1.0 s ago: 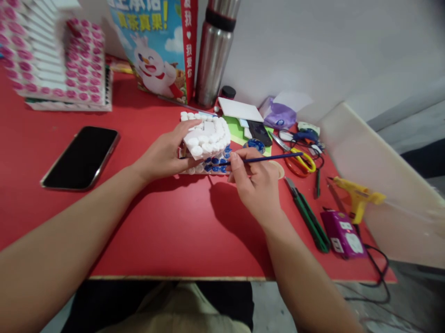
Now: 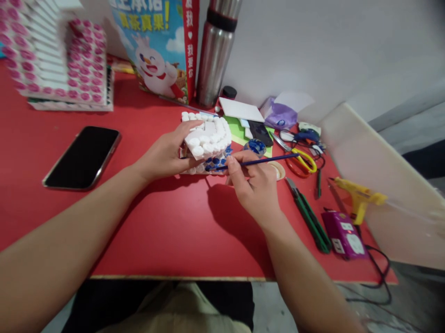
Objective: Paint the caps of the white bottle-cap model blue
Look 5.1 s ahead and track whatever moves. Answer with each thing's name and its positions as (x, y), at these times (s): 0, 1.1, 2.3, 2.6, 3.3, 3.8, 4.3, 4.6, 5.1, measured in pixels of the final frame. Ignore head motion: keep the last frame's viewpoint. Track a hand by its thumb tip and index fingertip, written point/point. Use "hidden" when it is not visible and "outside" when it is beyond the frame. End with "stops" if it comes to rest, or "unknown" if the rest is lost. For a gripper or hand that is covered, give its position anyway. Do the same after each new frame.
blue paintbrush: (257, 162) (262, 160) (256, 162) (257, 162) (265, 159) (261, 159) (263, 159) (266, 158) (260, 157)
right hand: (227, 158)/(225, 170) (232, 155)/(229, 167) (225, 158)/(221, 168) (226, 157)/(223, 166) (233, 154)/(229, 165) (233, 154)/(230, 167) (233, 154)/(230, 169) (235, 152)/(231, 163) (233, 152)/(231, 163)

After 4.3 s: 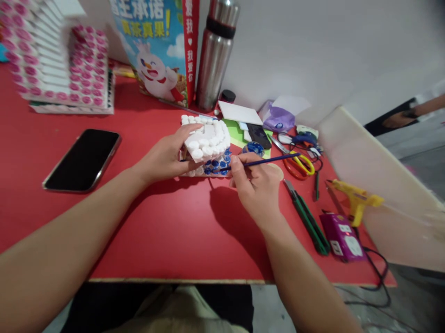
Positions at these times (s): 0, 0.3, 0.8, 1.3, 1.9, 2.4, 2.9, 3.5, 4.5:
blue paintbrush: (261, 162) (264, 161) (258, 161) (271, 157) (253, 168) (252, 164) (253, 165) (259, 157) (264, 159)
left hand: (209, 164)/(208, 128) (209, 164)/(208, 128) (209, 165)/(208, 128) (207, 172)/(206, 126) (166, 114)/(174, 107) (165, 110)/(179, 118) (187, 126)/(185, 148) (209, 155)/(205, 138) (207, 154)/(205, 139)
right hand: (231, 158)/(229, 172) (233, 155)/(229, 166) (232, 155)/(230, 166) (243, 150)/(240, 164) (249, 145)/(252, 163) (249, 142)/(250, 161) (250, 144)/(250, 161) (260, 135)/(255, 156) (242, 154)/(239, 166)

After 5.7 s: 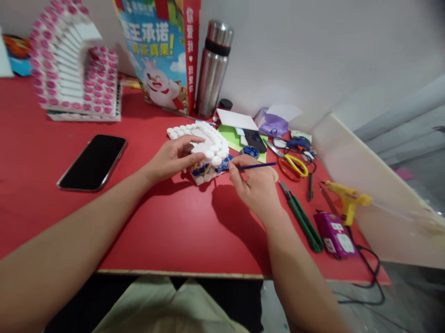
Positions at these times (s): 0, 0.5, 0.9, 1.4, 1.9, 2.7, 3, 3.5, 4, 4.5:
blue paintbrush: (249, 166) (251, 166) (249, 167) (250, 166) (250, 164) (260, 161) (255, 161) (267, 159) (316, 150) (278, 152)
left hand: (206, 155)/(204, 143) (206, 155)/(204, 142) (206, 156)/(204, 143) (206, 156)/(205, 143) (206, 155)/(204, 143) (207, 156)/(204, 143) (207, 156)/(204, 143) (206, 156)/(205, 143) (207, 156)/(205, 143) (208, 167)/(206, 141)
right hand: (232, 164)/(228, 171) (232, 163)/(229, 170) (233, 164)/(230, 172) (234, 163)/(231, 170) (231, 162)/(229, 170) (242, 161)/(239, 171) (239, 160)/(237, 169) (244, 158)/(240, 166) (306, 134)/(292, 148) (249, 156)/(269, 142)

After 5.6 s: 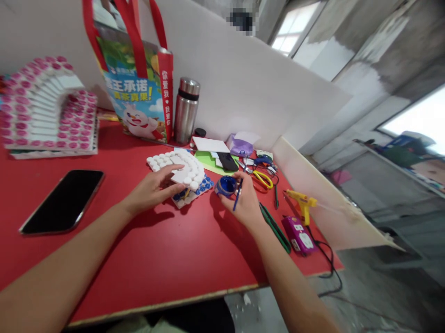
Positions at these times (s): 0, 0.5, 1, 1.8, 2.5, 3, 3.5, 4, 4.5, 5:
blue paintbrush: (238, 191) (228, 209) (228, 211) (226, 215) (259, 173) (258, 173) (232, 182) (237, 184) (236, 183) (243, 186)
small jar of blue paint: (227, 187) (211, 212) (208, 213) (200, 220) (189, 216) (189, 213) (193, 213) (195, 212) (195, 215) (198, 220)
left hand: (186, 184)/(184, 168) (158, 161)/(172, 163) (194, 229)/(195, 201) (198, 228)/(201, 205) (198, 232)/(191, 206) (195, 224)/(190, 201) (198, 227)/(193, 202) (201, 228)/(194, 200) (198, 229)/(197, 203) (203, 234)/(200, 210)
right hand: (221, 194)/(232, 175) (206, 223)/(218, 199) (202, 226)/(217, 199) (202, 235)/(215, 205) (253, 160)/(247, 165) (259, 161)/(241, 172) (248, 161)/(233, 178) (240, 170)/(234, 182) (245, 169)/(234, 182) (249, 170)/(237, 184)

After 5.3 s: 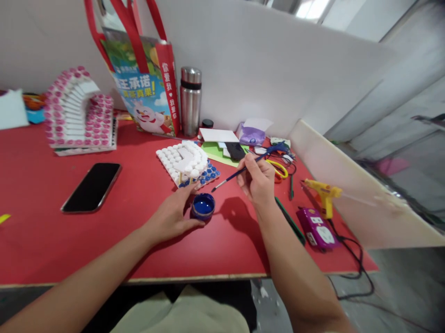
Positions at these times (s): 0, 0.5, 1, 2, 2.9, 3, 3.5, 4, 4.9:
blue paintbrush: (243, 170) (245, 169) (244, 169) (228, 177) (239, 164) (239, 169) (240, 167) (244, 167) (234, 171)
left hand: (205, 221)/(201, 185) (170, 182)/(170, 183) (155, 162)/(161, 174) (183, 187)/(182, 165) (182, 182)/(181, 163) stops
right hand: (247, 150)/(238, 169) (245, 153)/(236, 172) (244, 153)/(236, 171) (210, 179)/(219, 199) (236, 148)/(233, 167) (241, 149)/(237, 167) (231, 159)/(228, 171) (241, 157)/(234, 170) (223, 166)/(219, 177)

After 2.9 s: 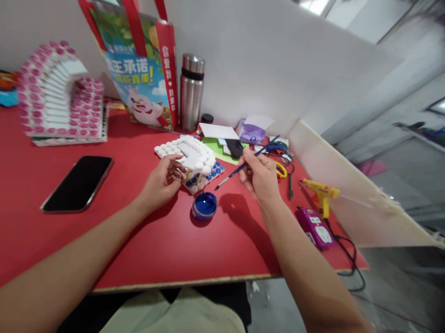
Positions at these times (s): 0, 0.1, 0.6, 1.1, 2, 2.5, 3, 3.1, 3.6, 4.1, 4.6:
blue paintbrush: (247, 163) (246, 169) (247, 166) (250, 166) (240, 170) (239, 171) (239, 171) (239, 171) (243, 169) (240, 170) (239, 171)
right hand: (246, 146)/(240, 166) (251, 147)/(243, 166) (238, 158)/(232, 170) (248, 156)/(239, 169) (229, 165)/(224, 176) (227, 166)/(222, 176) (227, 166)/(222, 177) (227, 166)/(222, 177) (230, 164)/(224, 175) (229, 164)/(223, 177) (227, 166)/(221, 177)

